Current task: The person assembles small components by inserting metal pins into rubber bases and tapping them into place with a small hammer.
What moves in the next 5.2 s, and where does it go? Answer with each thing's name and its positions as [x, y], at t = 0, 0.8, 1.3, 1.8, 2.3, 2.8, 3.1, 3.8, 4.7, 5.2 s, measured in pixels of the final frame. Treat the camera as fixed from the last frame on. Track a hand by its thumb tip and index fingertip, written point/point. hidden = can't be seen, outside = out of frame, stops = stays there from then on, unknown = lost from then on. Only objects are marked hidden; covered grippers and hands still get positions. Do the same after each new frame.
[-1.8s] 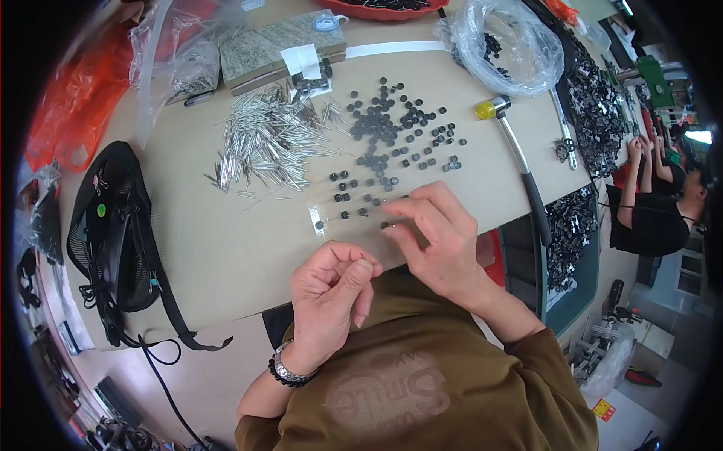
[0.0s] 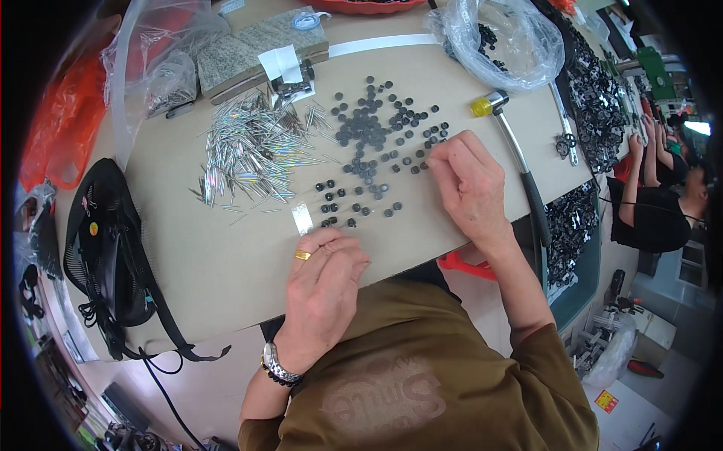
small bunch of metal pins: hidden hidden hidden hidden hidden hidden hidden [232, 208] [298, 228] [345, 273]
thin metal pin: hidden hidden [357, 274] [388, 275] [422, 169] hidden hidden hidden hidden hidden
round black rubber base: hidden hidden hidden hidden hidden hidden [415, 171] [368, 226] hidden hidden
left hand: [358, 259]/[359, 259] [352, 273]/[348, 274] [352, 275]/[347, 270] [379, 278]/[379, 275] [376, 278]/[373, 269] [375, 279]/[373, 270] [376, 280]/[374, 271] [240, 212]/[231, 203] [293, 246]/[309, 257] [342, 272]/[341, 270]
right hand: [439, 163]/[439, 158] [433, 181]/[436, 177] [381, 226]/[391, 216] [390, 266]/[397, 263] [433, 161]/[433, 162] [434, 168]/[428, 162] [430, 176]/[424, 169] [387, 227]/[381, 222] [350, 254]/[343, 230] [355, 266]/[356, 260]

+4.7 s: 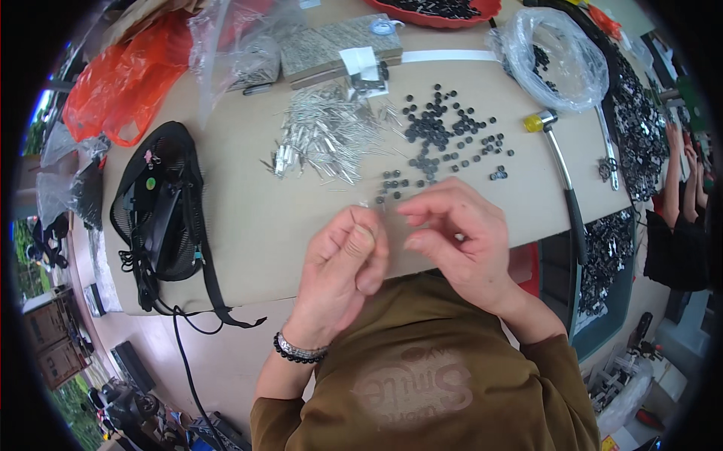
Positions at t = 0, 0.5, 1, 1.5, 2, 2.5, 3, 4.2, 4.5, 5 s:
small bunch of metal pins: [365, 205] [399, 255] [390, 249] [350, 243] [346, 244] [346, 242] [393, 241] [398, 241] [397, 243] [394, 246]
thin metal pin: hidden hidden hidden hidden hidden hidden hidden [519, 170] [505, 166] [502, 166]
left hand: [359, 219]/[370, 234] [396, 254]/[396, 252] [384, 241]/[388, 247] [343, 235]/[344, 235] [338, 236]/[340, 239] [339, 237]/[343, 237] [385, 243]/[388, 241] stops
right hand: [407, 236]/[406, 212] [409, 249]/[413, 242] [398, 249]/[410, 244] [524, 172]/[524, 171] [515, 178]/[514, 172] [514, 183]/[511, 173] [455, 206]/[444, 193] [527, 169]/[528, 165] [514, 165]/[517, 164] [512, 170]/[514, 167]

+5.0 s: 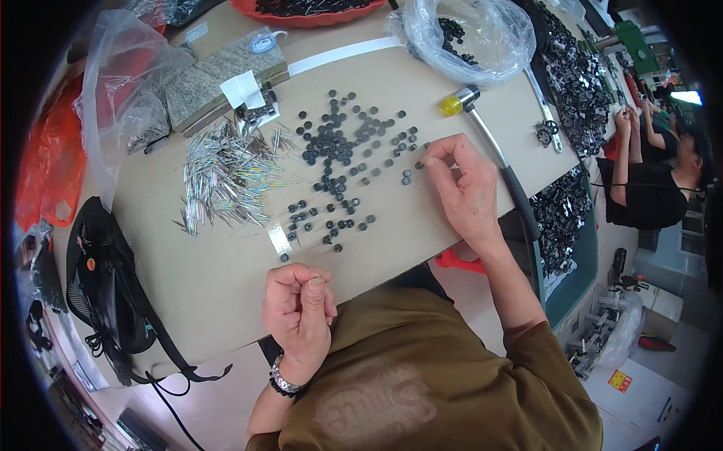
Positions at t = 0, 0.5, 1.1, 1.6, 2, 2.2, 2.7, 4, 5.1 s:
small bunch of metal pins: [320, 278] [318, 278] [326, 267] [326, 275] [353, 276] [360, 281] [319, 282] [324, 286] hidden
round black rubber base: [419, 165] [418, 166] [417, 165] [361, 212] hidden hidden hidden hidden hidden
round black rubber base: hidden hidden hidden hidden hidden hidden [389, 161] [354, 255] hidden
left hand: [310, 277]/[310, 275] [311, 278]/[310, 275] [322, 271]/[319, 265] [322, 280]/[319, 275] [345, 278]/[350, 276] [355, 281]/[359, 281] [312, 282]/[308, 281] [315, 288]/[307, 287] [282, 290]/[281, 293]
right hand: [434, 162]/[436, 158] [433, 164]/[431, 160] [433, 159]/[436, 157] [378, 206]/[376, 201] [362, 276]/[360, 261] [366, 281]/[372, 276] [401, 158]/[404, 152] [376, 251]/[370, 250] [304, 267]/[298, 257]

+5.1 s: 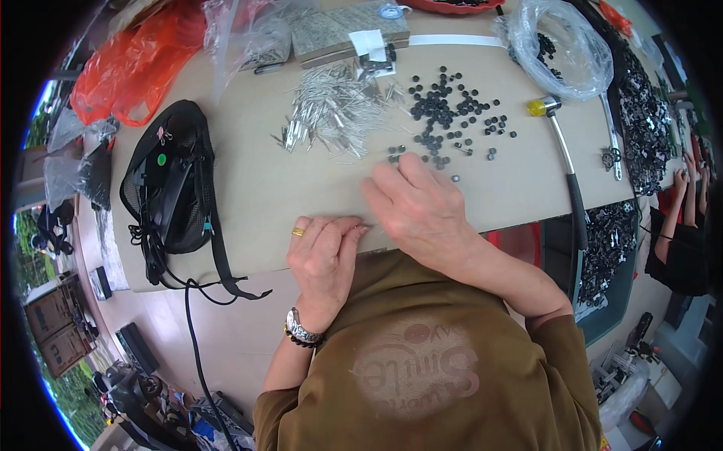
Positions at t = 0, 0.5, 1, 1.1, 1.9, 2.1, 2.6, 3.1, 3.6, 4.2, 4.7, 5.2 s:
small hammer with yellow tip: [569, 171] [569, 171] [569, 171] [569, 171] [569, 171] [569, 171] [567, 161] [506, 224] [481, 223] [524, 191] [525, 189] [519, 193]
round black rubber base: hidden [410, 199] hidden hidden hidden hidden [402, 204] [402, 202] [394, 151] [382, 84] hidden hidden
left hand: [355, 225]/[355, 225] [394, 211]/[392, 207] [406, 212]/[406, 208] [406, 212]/[406, 210] [406, 211]/[404, 212] [407, 211]/[403, 214] [400, 206]/[393, 205] [400, 205]/[393, 206] [399, 207]/[396, 207] [378, 93]/[368, 92] [394, 23]/[383, 16] [378, 185]/[374, 175]
right hand: [387, 204]/[385, 194] [424, 204]/[420, 195] [428, 214]/[421, 206] [427, 215]/[420, 205] [423, 217]/[420, 208] [424, 225]/[418, 208] [561, 160]/[571, 140] [498, 225]/[483, 198] [481, 230]/[448, 201] [520, 188]/[521, 156] [522, 179]/[522, 150] [503, 191]/[505, 162]

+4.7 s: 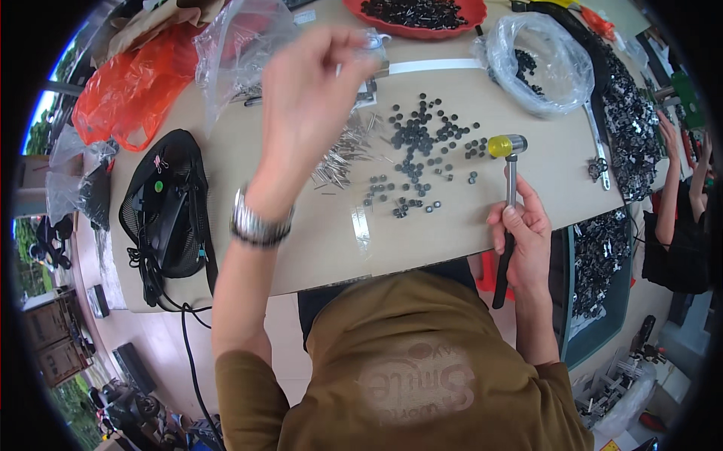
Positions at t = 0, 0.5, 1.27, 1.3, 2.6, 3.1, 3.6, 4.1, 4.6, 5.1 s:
small hammer with yellow tip: [509, 212] [503, 217] [461, 219] [462, 224] [451, 251] [454, 255] [477, 234] [499, 213] [471, 188] [472, 191]
round black rubber base: hidden hidden [430, 211] [429, 212] [404, 242] [394, 238] [383, 235] hidden hidden hidden
left hand: [370, 59]/[360, 51] [364, 217]/[359, 207] [400, 243]/[401, 242] [400, 242]/[401, 241] [398, 243]/[399, 238] [379, 236]/[378, 234] [378, 235]/[377, 234] outside [322, 160]/[304, 147] [412, 253]/[408, 233]
right hand: [505, 203]/[506, 173] [487, 217]/[489, 187] [439, 218]/[445, 205] [439, 221]/[445, 208] [430, 254]/[429, 217] [452, 254]/[438, 221] [468, 241]/[466, 203] [485, 203]/[480, 185] [448, 186]/[458, 175] [455, 188]/[466, 183]

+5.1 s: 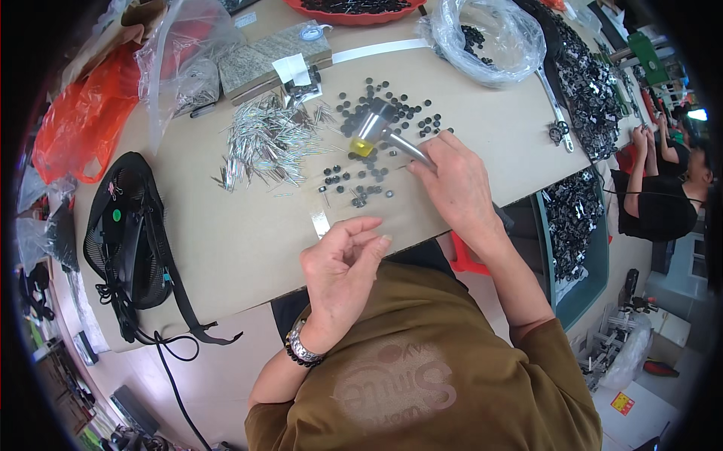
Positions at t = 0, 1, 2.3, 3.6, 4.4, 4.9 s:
small hammer with yellow tip: [432, 166] [416, 196] [394, 229] [441, 228] [483, 174] [447, 179]
round black rubber base: hidden [391, 191] hidden hidden [331, 81] hidden
left hand: [379, 238]/[371, 219] [363, 229]/[359, 222] [368, 234]/[359, 238] [364, 228]/[358, 230] [335, 88]/[316, 88] [314, 51]/[296, 58]
right hand: [414, 167]/[425, 160] [395, 199]/[403, 187] [377, 230]/[375, 220] [432, 233]/[418, 199] [464, 171]/[462, 157] [420, 180]/[420, 169]

